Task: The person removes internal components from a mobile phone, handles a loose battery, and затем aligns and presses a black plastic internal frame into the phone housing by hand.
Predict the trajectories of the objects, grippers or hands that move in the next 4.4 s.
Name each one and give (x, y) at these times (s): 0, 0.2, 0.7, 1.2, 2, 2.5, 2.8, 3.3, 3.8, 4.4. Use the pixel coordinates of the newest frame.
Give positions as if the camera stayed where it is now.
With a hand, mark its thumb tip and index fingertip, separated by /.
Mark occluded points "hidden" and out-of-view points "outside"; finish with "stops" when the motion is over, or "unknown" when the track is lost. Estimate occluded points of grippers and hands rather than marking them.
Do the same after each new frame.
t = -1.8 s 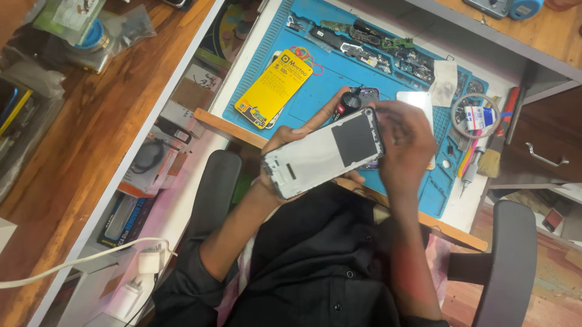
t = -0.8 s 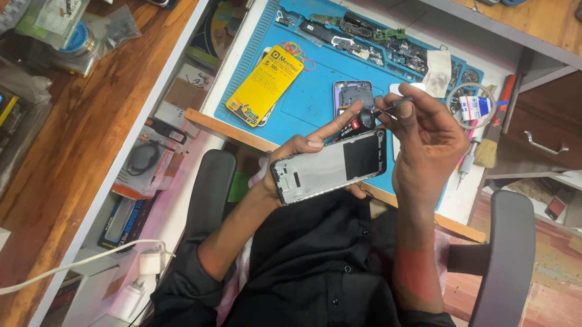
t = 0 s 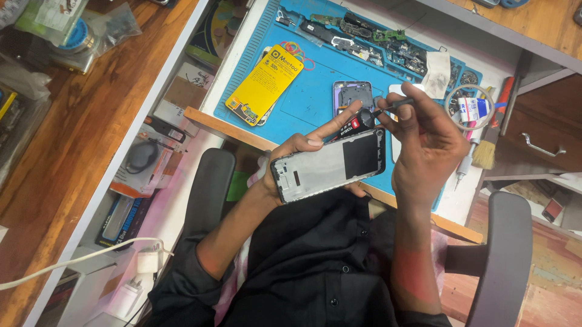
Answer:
black and silver phone frame: (328, 165) (327, 167) (312, 154) (288, 118) (306, 125) (305, 126) (311, 129) (287, 114) (289, 115) (294, 114)
phone display panel with orange flex cable: (400, 124) (400, 124) (400, 124) (400, 124) (416, 129) (442, 108) (395, 111) (397, 132) (340, 132) (324, 141)
red glue tube with black cap: (356, 123) (354, 124) (344, 107) (314, 158) hidden hidden hidden hidden hidden hidden
left hand: (312, 146)/(358, 110) (311, 147)/(359, 111) (283, 125)/(342, 106) (251, 106)/(294, 69) (283, 119)/(300, 79) (274, 101)/(299, 68) (278, 104)/(321, 82) (245, 102)/(256, 66) (258, 112)/(256, 67) (281, 125)/(265, 69)
right hand: (403, 106)/(407, 87) (393, 105)/(399, 86) (351, 144)/(342, 128) (313, 137)/(317, 139) (395, 146)/(431, 123) (456, 125)/(454, 107) (393, 144)/(414, 99) (455, 140)/(407, 106) (365, 177)/(404, 121) (352, 178)/(390, 118)

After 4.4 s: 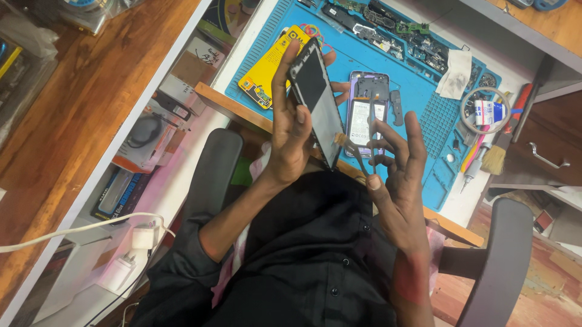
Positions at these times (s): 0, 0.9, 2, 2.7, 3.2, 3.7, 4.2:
black and silver phone frame: (317, 104) (329, 112) (340, 120) (349, 133) (354, 138) (354, 139) (356, 142)
phone display panel with orange flex cable: (373, 138) (378, 148) (386, 147) (384, 139) (373, 141) (370, 141) (364, 143)
left hand: (304, 114)/(290, 52) (327, 124)/(311, 55) (341, 131)/(328, 63) (353, 148)/(347, 73) (359, 154)/(354, 79) (362, 154)/(355, 80) (364, 154)/(357, 84)
right hand: (369, 176)/(415, 117) (374, 184)/(430, 116) (378, 177)/(440, 109) (365, 172)/(437, 99) (354, 179)/(419, 101) (352, 179)/(411, 101) (348, 180)/(403, 98)

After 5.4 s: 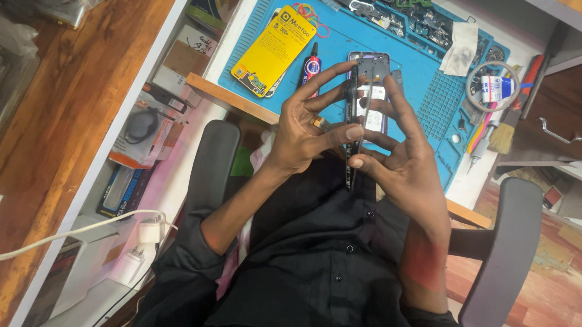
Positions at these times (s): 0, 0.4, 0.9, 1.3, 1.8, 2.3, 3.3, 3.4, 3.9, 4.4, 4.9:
black and silver phone frame: (351, 125) (351, 127) (353, 127) (355, 132) (351, 134) (352, 136) (360, 104) (353, 90) (324, 147) (315, 163) (330, 103)
phone display panel with orange flex cable: (364, 125) (366, 127) (361, 127) (359, 132) (355, 134) (354, 134) (360, 102) (353, 88) (331, 153) (321, 172) (325, 105)
left hand: (356, 134)/(351, 63) (356, 137)/(350, 67) (356, 137)/(352, 68) (359, 145)/(357, 73) (356, 150)/(356, 72) (354, 146)/(357, 81) (313, 87)/(320, 67) (303, 78)/(308, 67) (288, 143)/(303, 99) (278, 118)/(291, 113) (340, 124)/(300, 46)
right hand: (348, 163)/(391, 81) (351, 162)/(382, 84) (352, 159)/(367, 97) (349, 163)/(365, 99) (347, 172)/(362, 103) (345, 167)/(364, 104) (374, 143)/(414, 96) (382, 144)/(405, 113) (389, 175)/(388, 174) (375, 201)/(387, 206) (357, 162)/(363, 151)

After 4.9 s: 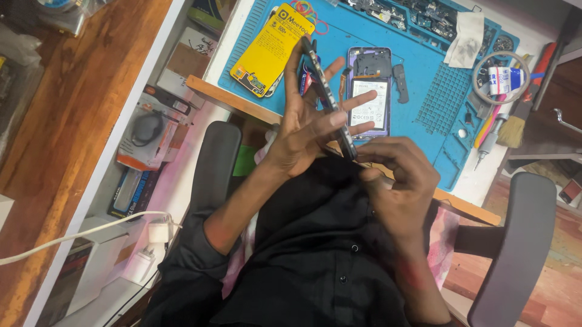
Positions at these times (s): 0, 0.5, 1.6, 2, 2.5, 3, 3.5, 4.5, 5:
black and silver phone frame: (331, 100) (345, 105) (355, 104) (355, 98) (350, 99) (350, 98) (347, 100) (324, 109) (351, 101)
phone display panel with orange flex cable: (326, 102) (338, 105) (337, 111) (337, 104) (338, 102) (344, 103) (339, 101) (314, 115) (336, 101)
left hand: (341, 121)/(300, 42) (355, 141)/(316, 42) (348, 136)/(318, 41) (346, 127)/(320, 45) (349, 123)/(315, 44) (353, 125)/(318, 46) (353, 126)/(318, 47) (333, 155)/(283, 43) (344, 121)/(311, 40)
right hand: (360, 160)/(366, 147) (364, 158)/(356, 126) (376, 163)/(359, 131) (381, 152)/(359, 133) (371, 150)/(360, 127) (371, 149)/(360, 124) (370, 151)/(359, 124) (340, 190)/(375, 125) (374, 156)/(367, 124)

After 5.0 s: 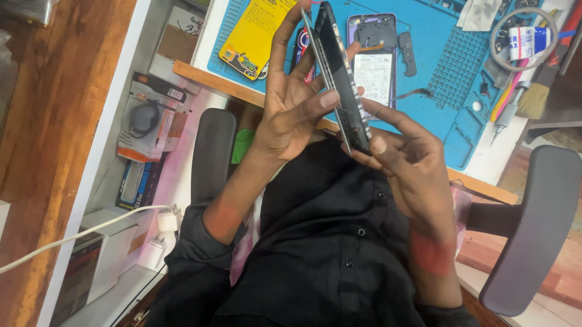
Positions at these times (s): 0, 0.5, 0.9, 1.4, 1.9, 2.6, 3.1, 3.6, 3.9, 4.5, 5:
phone display panel with orange flex cable: (326, 82) (331, 83) (328, 86) (330, 86) (328, 85) (316, 87) (325, 90) (319, 94) (318, 103) (317, 108) (319, 108)
left hand: (336, 103)/(295, 13) (337, 100)/(300, 19) (330, 97)/(305, 21) (331, 94)/(310, 21) (328, 92)/(309, 23) (309, 68)/(294, 30) (314, 71)/(295, 33) (310, 73)/(289, 29) (307, 73)/(297, 32) (314, 78)/(311, 33) (315, 79)/(310, 36)
right hand: (372, 139)/(365, 104) (375, 140)/(362, 109) (376, 139)/(391, 89) (386, 135)/(396, 91) (376, 137)/(385, 124) (380, 122)/(378, 113) (382, 120)/(382, 113) (395, 118)/(406, 107) (379, 130)/(384, 116) (364, 142)/(368, 132) (367, 142)/(362, 124)

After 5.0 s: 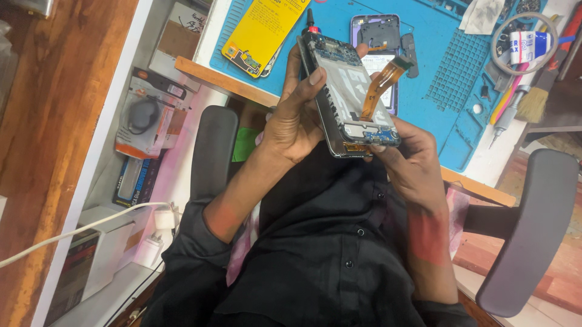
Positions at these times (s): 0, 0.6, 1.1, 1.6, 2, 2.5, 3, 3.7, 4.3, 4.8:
black and silver phone frame: (350, 90) (349, 86) (349, 93) (361, 103) (360, 101) (359, 99) (360, 96) (359, 96) stops
phone display panel with orange flex cable: (323, 107) (321, 103) (334, 113) (341, 107) (342, 102) (344, 103) (343, 101) (345, 105) stops
left hand: (320, 78)/(315, 35) (321, 77)/(313, 33) (338, 96)/(310, 28) (363, 115)/(333, 40) (362, 110)/(328, 35) (364, 110)/(328, 39) (362, 110)/(324, 34) (366, 115)/(325, 40) stops
right hand: (370, 142)/(365, 125) (372, 139)/(366, 126) (421, 116)/(401, 98) (382, 153)/(373, 111) (385, 150)/(372, 104) (382, 149)/(371, 99) (377, 148)/(372, 97) stops

